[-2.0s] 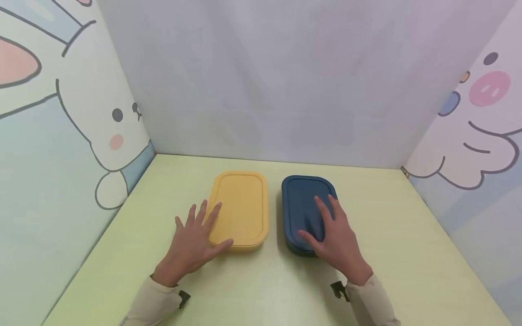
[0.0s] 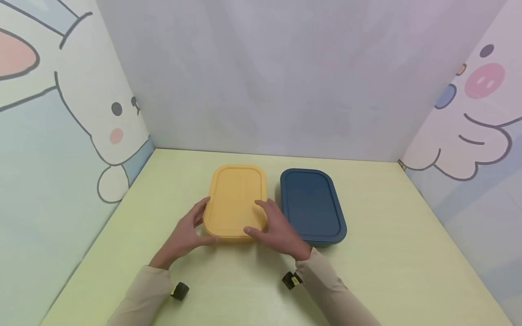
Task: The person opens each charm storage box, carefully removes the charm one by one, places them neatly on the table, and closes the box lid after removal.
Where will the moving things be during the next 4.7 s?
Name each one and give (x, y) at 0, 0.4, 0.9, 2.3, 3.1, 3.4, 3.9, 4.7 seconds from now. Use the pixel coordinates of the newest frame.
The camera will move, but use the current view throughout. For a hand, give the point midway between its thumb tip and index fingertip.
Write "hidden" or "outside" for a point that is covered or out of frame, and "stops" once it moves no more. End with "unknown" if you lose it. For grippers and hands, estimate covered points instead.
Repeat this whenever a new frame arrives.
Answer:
yellow box lid: (237, 200) (236, 200) (236, 201) (235, 193) (231, 180) (229, 173) (224, 171) (213, 200)
left hand: (213, 220) (213, 221) (214, 221) (206, 211) (192, 197) (184, 194) (178, 196) (187, 199)

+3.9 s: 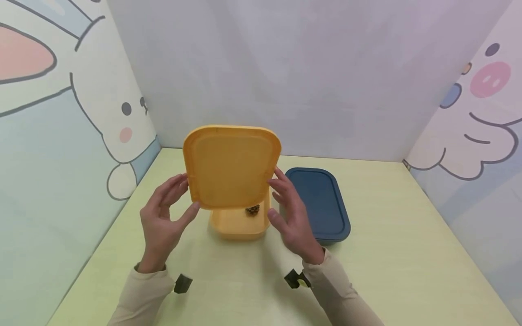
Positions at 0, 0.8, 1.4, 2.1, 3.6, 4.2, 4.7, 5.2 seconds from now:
yellow box lid: (231, 168) (220, 196) (210, 204) (166, 217) (177, 206) stops
left hand: (187, 191) (195, 195) (185, 202) (140, 214) (156, 202) (153, 209) (151, 209) (169, 199)
right hand: (267, 194) (256, 198) (253, 202) (258, 202) (253, 205) (249, 206) (248, 206) (243, 208)

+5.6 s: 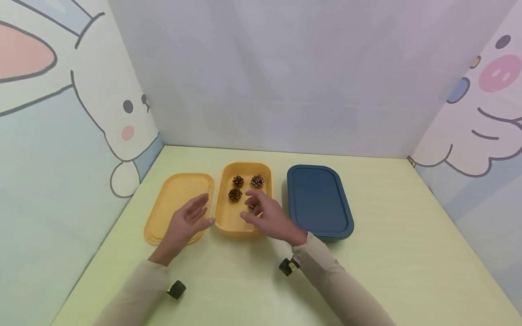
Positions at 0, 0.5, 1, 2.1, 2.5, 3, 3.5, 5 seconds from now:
small brown pine cone: (235, 195) (235, 195) (235, 195) (230, 194) (230, 193) (231, 191) (232, 191) (237, 206)
left hand: (206, 208) (218, 214) stops
right hand: (241, 205) (235, 194) (230, 192) (231, 200) (231, 197) (228, 196) (229, 197) (232, 211)

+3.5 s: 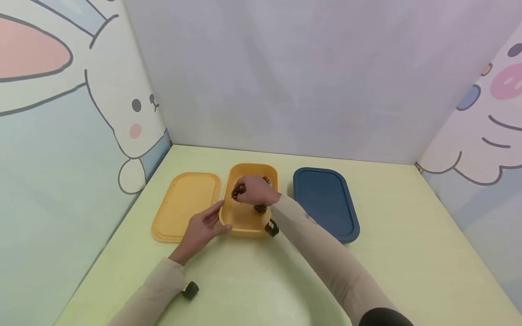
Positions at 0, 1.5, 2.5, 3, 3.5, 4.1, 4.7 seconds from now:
small brown pine cone: (238, 191) (242, 206) (238, 219) (240, 221) (240, 232) (239, 245) (238, 252)
right hand: (234, 197) (237, 212) (236, 224) (236, 227) (235, 237) (236, 251) (233, 260)

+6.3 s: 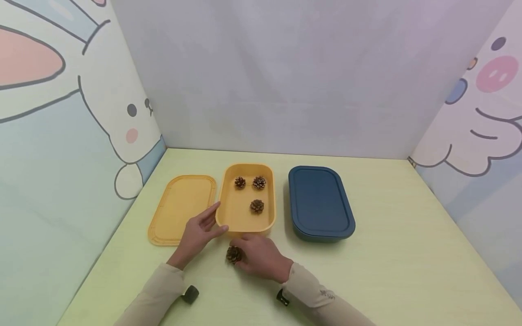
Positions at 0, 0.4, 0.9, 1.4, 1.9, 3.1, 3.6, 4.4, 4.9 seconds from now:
right hand: (232, 260) (234, 261) (233, 260) (234, 256) (236, 246) (246, 207) (250, 203) (256, 207) (256, 208)

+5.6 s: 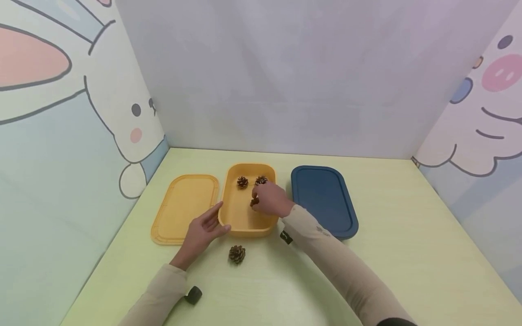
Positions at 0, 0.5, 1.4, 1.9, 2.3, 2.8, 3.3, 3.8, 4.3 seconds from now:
small brown pine cone: (256, 201) (256, 202) (255, 219) (256, 230) (257, 239) (259, 245) (258, 251) stops
right hand: (253, 206) (250, 209) (248, 225) (250, 235) (250, 243) (253, 251) (253, 258) stops

